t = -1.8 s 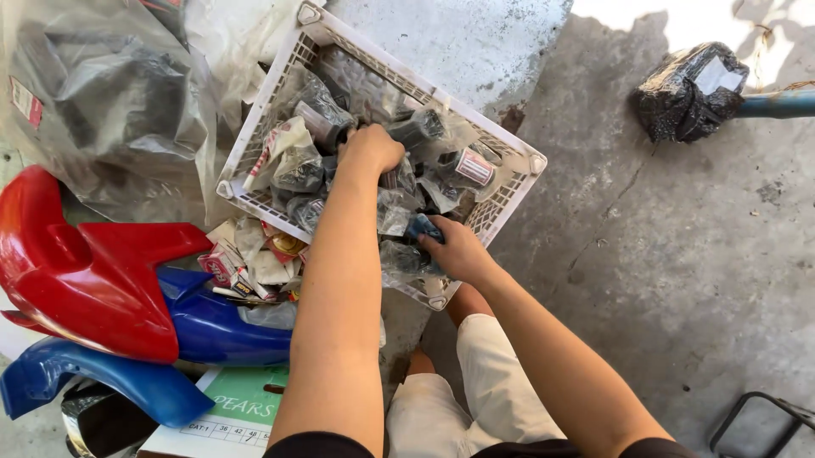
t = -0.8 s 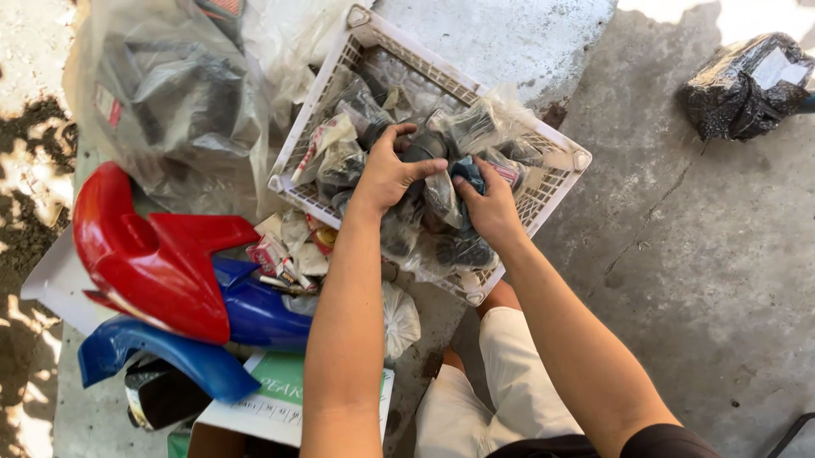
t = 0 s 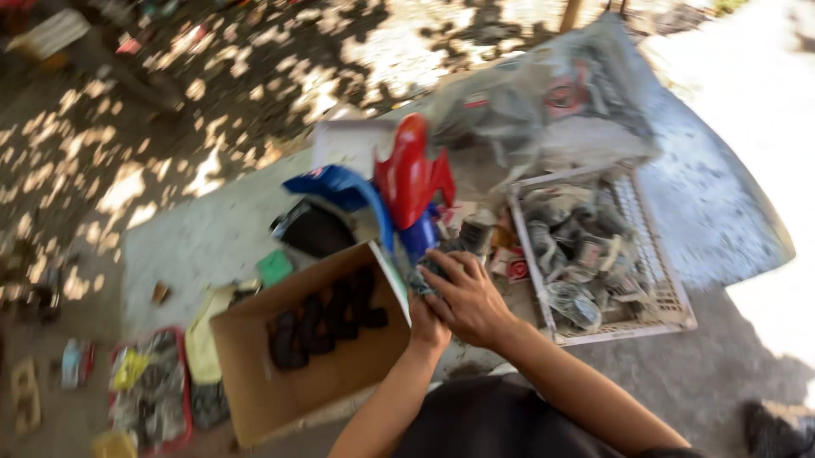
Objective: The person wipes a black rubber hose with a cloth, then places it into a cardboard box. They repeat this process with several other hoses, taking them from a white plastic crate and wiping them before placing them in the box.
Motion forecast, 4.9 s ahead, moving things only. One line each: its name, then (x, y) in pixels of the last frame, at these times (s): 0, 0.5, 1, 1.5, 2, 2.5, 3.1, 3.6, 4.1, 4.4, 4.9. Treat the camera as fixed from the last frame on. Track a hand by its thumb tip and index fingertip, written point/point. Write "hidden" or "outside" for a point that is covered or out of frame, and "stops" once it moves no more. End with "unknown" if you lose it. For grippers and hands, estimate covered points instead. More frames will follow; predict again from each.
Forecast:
blue-grey cloth: (427, 274) (396, 257) (377, 267) (409, 281) (419, 268) (390, 292) (369, 313) (402, 362) (400, 292) (345, 328) (324, 294)
black rubber hose: (461, 248) (370, 320) (349, 312) (348, 310) (346, 294) (353, 294) (346, 271) (334, 292) (317, 289) (326, 283) (348, 325)
left hand: (432, 281)/(432, 264) (362, 316)/(355, 298) (342, 319)/(335, 293) (333, 334)/(322, 311) (334, 307)/(331, 287) (335, 295)/(340, 296) (332, 295)/(345, 284) (322, 303)/(308, 281) (326, 297)/(302, 286) (332, 303)/(347, 296) (358, 321)/(368, 313)
right hand: (425, 297)/(419, 269) (400, 266)/(381, 253) (390, 271)/(363, 269) (408, 301)/(394, 296) (425, 282)/(415, 256) (410, 290)/(392, 277) (403, 313)/(378, 304) (395, 343)/(383, 349) (423, 298)/(407, 261) (361, 368)/(349, 321) (380, 314)/(351, 301)

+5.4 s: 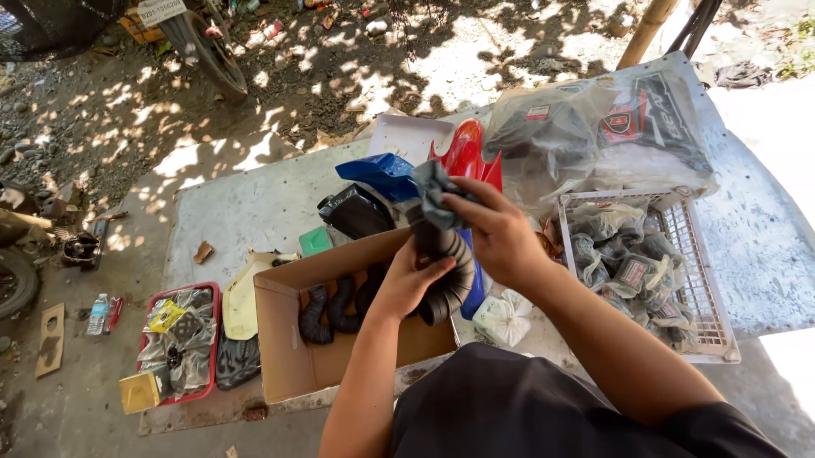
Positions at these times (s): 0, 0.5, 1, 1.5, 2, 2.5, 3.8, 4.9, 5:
blue-grey cloth: (437, 193) (450, 206) (461, 242) (451, 225) (445, 212) (485, 229) (499, 228) (501, 235) (497, 199)
black rubber hose: (446, 258) (435, 254) (421, 235) (439, 237) (441, 247) (423, 245) (444, 222) (415, 231) (428, 238)
left hand: (461, 262)/(451, 236) (441, 258)/(433, 227) (405, 204)/(407, 201) (421, 205)/(421, 208) (413, 210)/(431, 213) (376, 215)/(401, 212) (440, 233)/(443, 196) (429, 237)/(408, 197) (450, 244)/(413, 198)
right hand: (473, 209)/(440, 197) (495, 227)/(461, 206) (488, 278)/(456, 250) (479, 262)/(448, 236) (463, 241)/(450, 209) (485, 253)/(485, 228) (499, 245)/(493, 225) (507, 243)/(497, 223) (498, 229)/(492, 193)

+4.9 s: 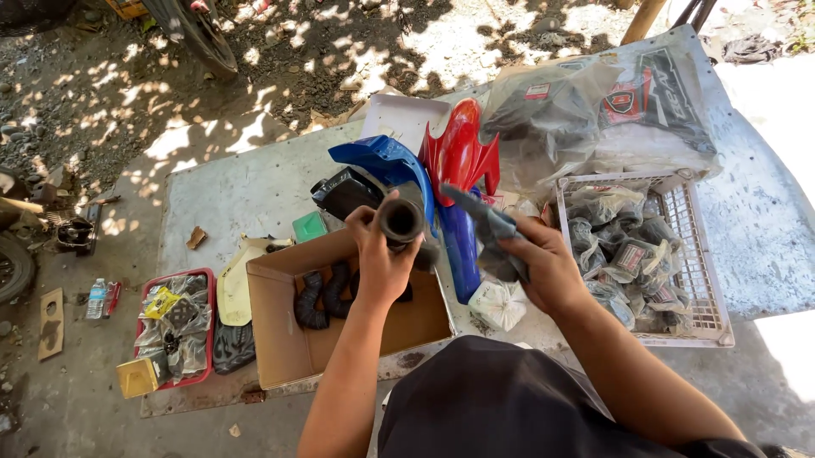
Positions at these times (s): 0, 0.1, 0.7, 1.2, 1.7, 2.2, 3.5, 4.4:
blue-grey cloth: (493, 233) (488, 197) (450, 196) (431, 281) (399, 306) (423, 298) (619, 277) (615, 292)
black rubber hose: (405, 229) (419, 236) (426, 230) (376, 262) (401, 284) (399, 248) hidden hidden
left hand: (420, 234)/(396, 194) (442, 242)/(402, 195) (419, 223)/(426, 207) (385, 251)/(354, 244) (403, 283)/(393, 279) (401, 253)/(387, 244) (599, 223)/(606, 205) (595, 212)/(612, 199)
right hand: (499, 241)/(488, 221) (489, 228)/(483, 190) (460, 218)/(453, 176) (427, 276)/(421, 261) (402, 298)/(403, 285) (424, 294)/(427, 290) (636, 275)/(655, 269) (628, 288)/(643, 283)

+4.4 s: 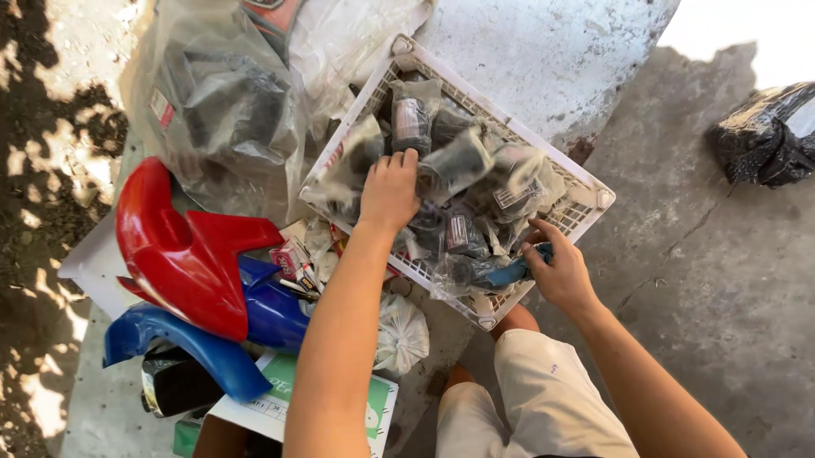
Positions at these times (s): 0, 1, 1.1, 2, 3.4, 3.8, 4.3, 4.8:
blue-grey cloth: (516, 268) outside outside outside outside outside outside outside
left hand: (410, 188)/(409, 158) outside outside outside outside outside outside outside
right hand: (523, 251)/(529, 223) outside outside outside outside outside outside outside

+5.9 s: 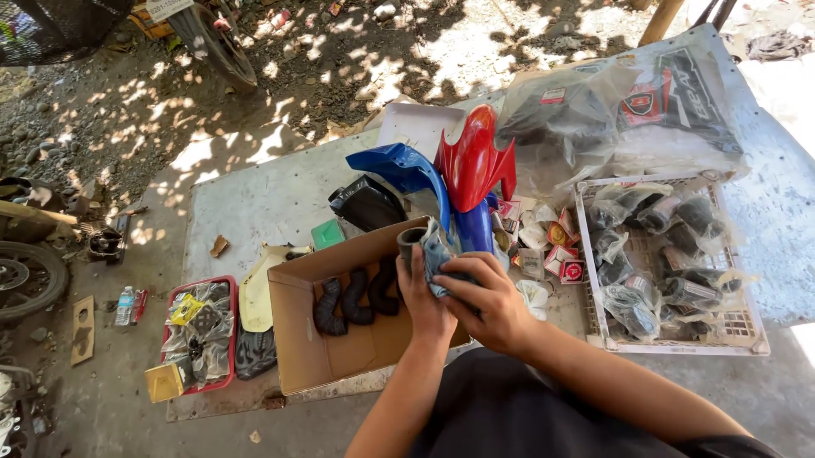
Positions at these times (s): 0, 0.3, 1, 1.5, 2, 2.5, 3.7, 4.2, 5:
blue-grey cloth: (439, 260) (464, 246) (464, 262) (451, 251) (450, 246) (450, 245) (464, 285) (449, 273) (475, 208)
black rubber hose: (424, 261) (442, 275) (438, 262) (420, 253) (410, 254) (411, 254) (392, 234) (407, 233) (452, 251)
left hand: (421, 244)/(417, 248) (395, 249)/(426, 247) (390, 234)/(420, 241) (378, 235)/(400, 221) (372, 232)/(404, 224) (361, 235)/(403, 228) (379, 215)/(385, 219) (441, 221)/(389, 211) (481, 260)/(438, 227)
right hand: (441, 293)/(434, 277) (475, 245)/(473, 241) (462, 271)/(454, 248) (458, 275)/(450, 262) (479, 259)/(463, 249) (475, 255)/(463, 245) (463, 284)/(460, 287) (456, 288)/(439, 277) (487, 250)/(475, 215)

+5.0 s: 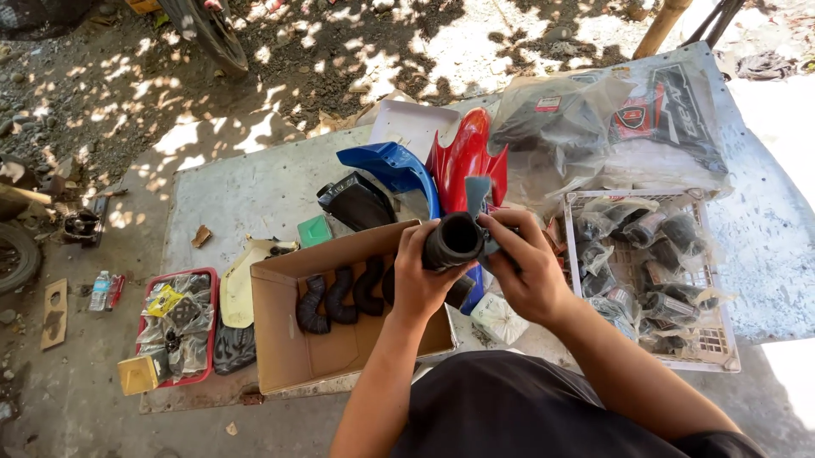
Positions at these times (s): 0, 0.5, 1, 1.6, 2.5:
blue-grey cloth: (479, 206) (472, 243) (497, 272) (508, 257) (472, 229)
black rubber hose: (452, 248) (437, 252) (455, 255) (451, 248) (423, 243)
left hand: (480, 259)/(440, 223) (452, 262)/(440, 229) (439, 261)/(447, 230) (442, 262)/(436, 226) (407, 229)/(438, 225)
right hand: (488, 250)/(478, 214) (487, 263)/(467, 238) (497, 276)/(482, 221) (507, 260)/(504, 229) (488, 251)/(467, 221)

